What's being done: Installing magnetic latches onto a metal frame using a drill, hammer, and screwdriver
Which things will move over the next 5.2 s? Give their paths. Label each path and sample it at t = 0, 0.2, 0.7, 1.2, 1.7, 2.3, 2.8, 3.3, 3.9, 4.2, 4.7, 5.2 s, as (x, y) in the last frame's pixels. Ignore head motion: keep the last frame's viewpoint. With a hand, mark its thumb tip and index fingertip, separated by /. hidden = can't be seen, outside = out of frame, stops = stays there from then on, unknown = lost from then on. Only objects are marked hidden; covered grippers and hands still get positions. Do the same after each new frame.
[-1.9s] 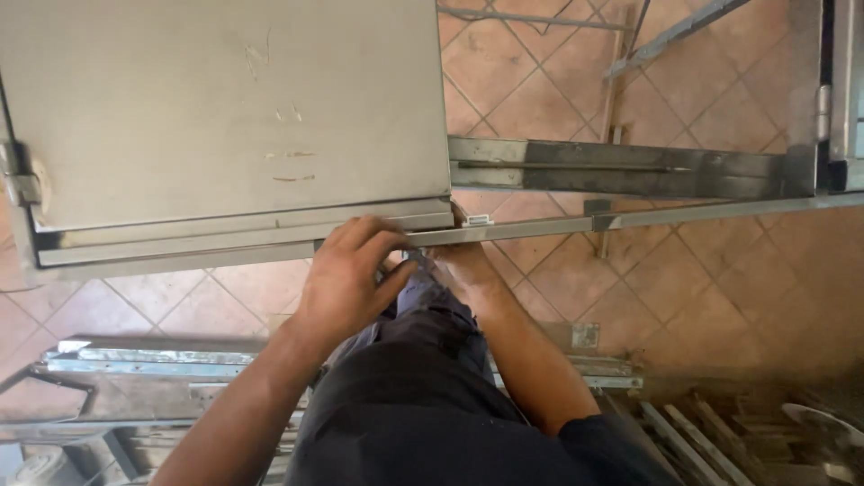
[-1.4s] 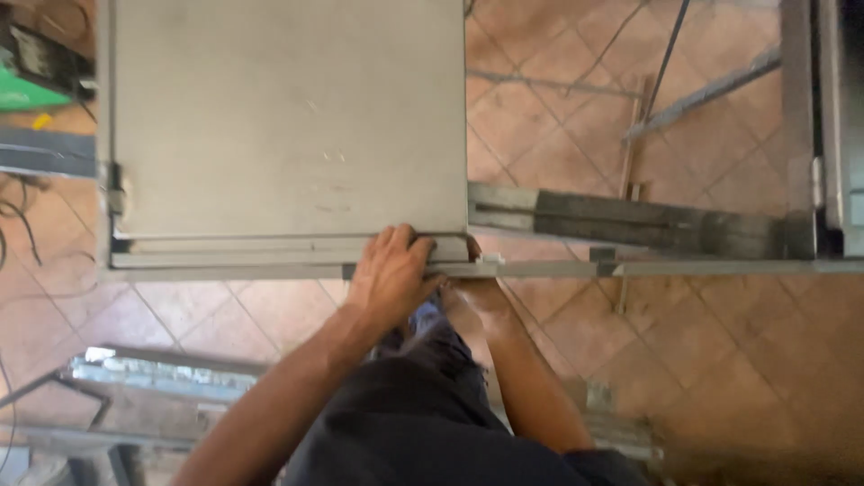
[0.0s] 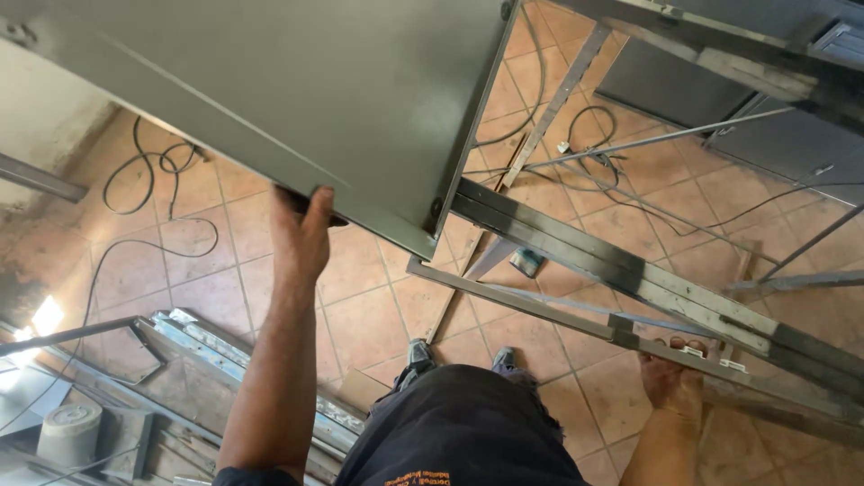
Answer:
hinged steel door panel: (290, 81) (284, 81) (333, 105) (344, 114) hidden hidden hidden hidden hidden hidden hidden hidden
white magnetic latch: (691, 351) (691, 349) (685, 352) (686, 349) (705, 344) (700, 346) (676, 358) (699, 346) (704, 345) (706, 341) (711, 344) hidden
long pointed metal rod: (812, 353) (812, 353) (812, 353) (812, 353) (812, 353) (812, 353) (812, 353) (812, 353) (814, 350) (841, 346) (860, 267) (833, 265)
left hand: (325, 190)/(308, 173) (303, 193)/(292, 178) (299, 213)/(294, 208) (304, 216)/(304, 218) (693, 372)/(709, 334) (701, 355)/(708, 336) (705, 356)/(706, 338) (704, 354)/(705, 339) (684, 363)/(689, 342) (692, 362)/(695, 338) (699, 363)/(700, 341) (700, 373)/(685, 347)
right hand: (701, 363)/(693, 349) (700, 349)/(694, 350) (692, 373)/(692, 345) (689, 365)/(689, 342) (692, 368)/(691, 341) (689, 370)/(683, 343) (662, 408)/(652, 382) (694, 374)/(686, 348) (828, 363)/(845, 348) (833, 348)/(841, 342) (817, 283)/(788, 301) (788, 274)/(772, 293)

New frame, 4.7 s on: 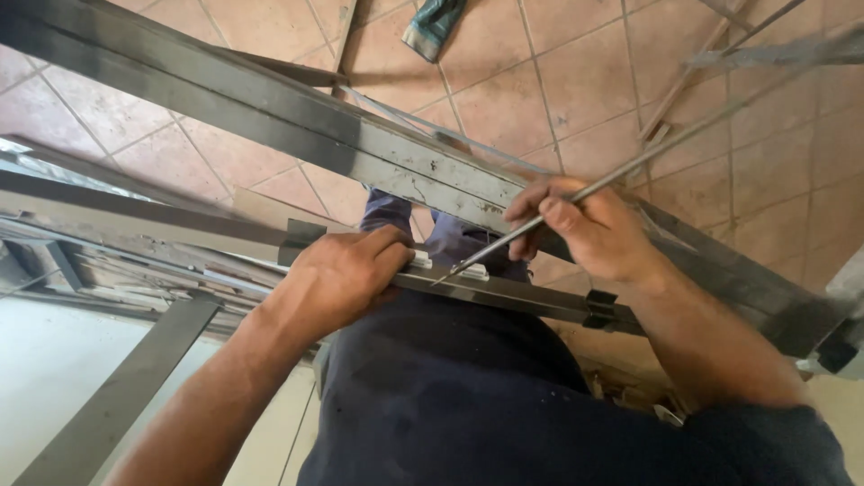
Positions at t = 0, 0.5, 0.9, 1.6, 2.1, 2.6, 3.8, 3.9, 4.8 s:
white magnetic latch: (419, 261) hidden hidden (419, 244) (432, 272) (434, 266) (343, 282) (335, 283) (71, 163)
long pointed metal rod: (648, 155) (636, 132) (646, 137) (574, 147) (634, 246) (638, 248) hidden hidden hidden
left hand: (393, 288)/(395, 263) (399, 296)/(389, 262) (431, 249)/(408, 256) (430, 262)/(450, 216) (442, 288)/(457, 253) (446, 280)/(446, 227) (372, 350)/(379, 315) (281, 322)/(255, 290) outside
right hand: (546, 198)/(517, 213) (550, 156)/(526, 183) (566, 157)/(540, 188) (572, 202)/(596, 199) (631, 256)/(644, 247) (637, 259)/(649, 250) (434, 271)/(430, 234) (386, 254)/(381, 233) (47, 165)/(81, 141)

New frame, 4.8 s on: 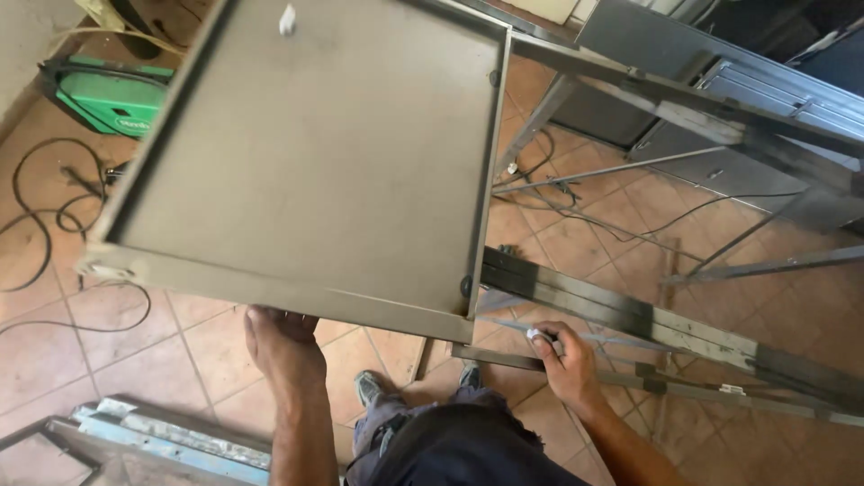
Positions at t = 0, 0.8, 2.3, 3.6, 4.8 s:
hinged steel door panel: (317, 155) outside outside outside outside
white magnetic latch: (543, 339) (604, 422) outside outside outside
left hand: (261, 309)/(272, 288) (788, 397)/(784, 354) (798, 367)/(747, 334) (800, 372)/(749, 331) (808, 378)/(756, 342)
right hand: (539, 339)/(538, 328) (593, 424)/(593, 415) outside outside outside

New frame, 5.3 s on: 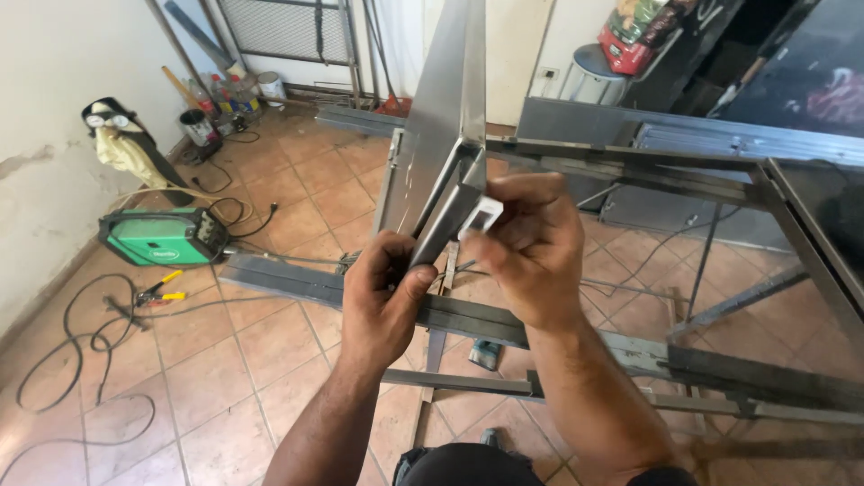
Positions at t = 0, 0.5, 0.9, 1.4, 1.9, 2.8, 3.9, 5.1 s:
hinged steel door panel: (443, 128) (508, 229) (477, 257) (461, 291) (465, 303) (467, 312) (480, 350) (480, 350)
long pointed metal rod: hidden hidden (729, 384) (729, 384) (729, 384) (729, 384) (729, 384) (751, 332)
left hand: (435, 267)/(421, 258) (582, 352)/(564, 325) (558, 381)/(547, 361) (548, 403)/(538, 383) (565, 417)/(565, 389) (560, 411)/(564, 384) (582, 449)/(567, 434) (536, 417)/(529, 408)
right hand: (471, 244)/(505, 188) (610, 415)/(610, 407) (615, 467)/(611, 451) (603, 475)/(598, 466) (568, 449)/(561, 423) (585, 430)/(583, 401) (713, 449)/(713, 447) (718, 331)/(695, 349)

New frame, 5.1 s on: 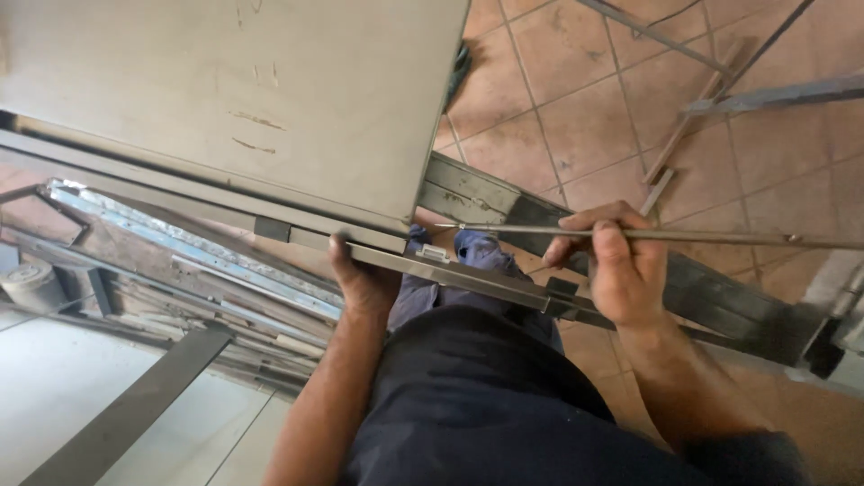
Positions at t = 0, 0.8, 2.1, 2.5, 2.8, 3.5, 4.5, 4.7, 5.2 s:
long pointed metal rod: (655, 236) (602, 231) (604, 221) (588, 200) (587, 208) (587, 207) (586, 209) (581, 207) (649, 196)
right hand: (600, 217)/(558, 223) (520, 225)/(495, 233) (531, 216)/(503, 228) (538, 199)/(512, 211) (535, 202)/(509, 215) (537, 204)/(510, 214) (531, 205)/(507, 216) (535, 203)/(508, 215) (659, 231)/(666, 216)

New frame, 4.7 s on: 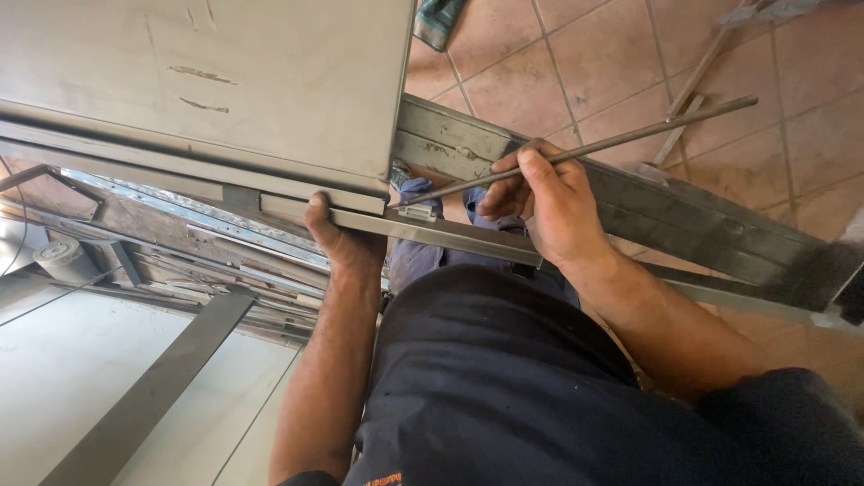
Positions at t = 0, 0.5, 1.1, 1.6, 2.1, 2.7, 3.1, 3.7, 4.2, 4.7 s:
hinged steel door panel: (205, 86) (205, 86) (205, 86) (108, 21) outside hidden hidden outside outside outside
white magnetic latch: hidden hidden hidden hidden hidden outside outside (6, 113) outside outside
long pointed metal rod: (576, 153) (657, 133) (602, 204) (619, 212) (619, 212) hidden hidden hidden hidden hidden
left hand: (316, 196)/(338, 168) (315, 191)/(343, 154) (359, 252)/(358, 251) (344, 200)/(339, 190) (236, 281)/(236, 245) unknown
right hand: (523, 151)/(495, 167) (669, 174)/(678, 156) (606, 210)/(616, 197) (460, 308)/(465, 291) (321, 292)/(357, 238) outside outside outside/(3, 100) outside outside

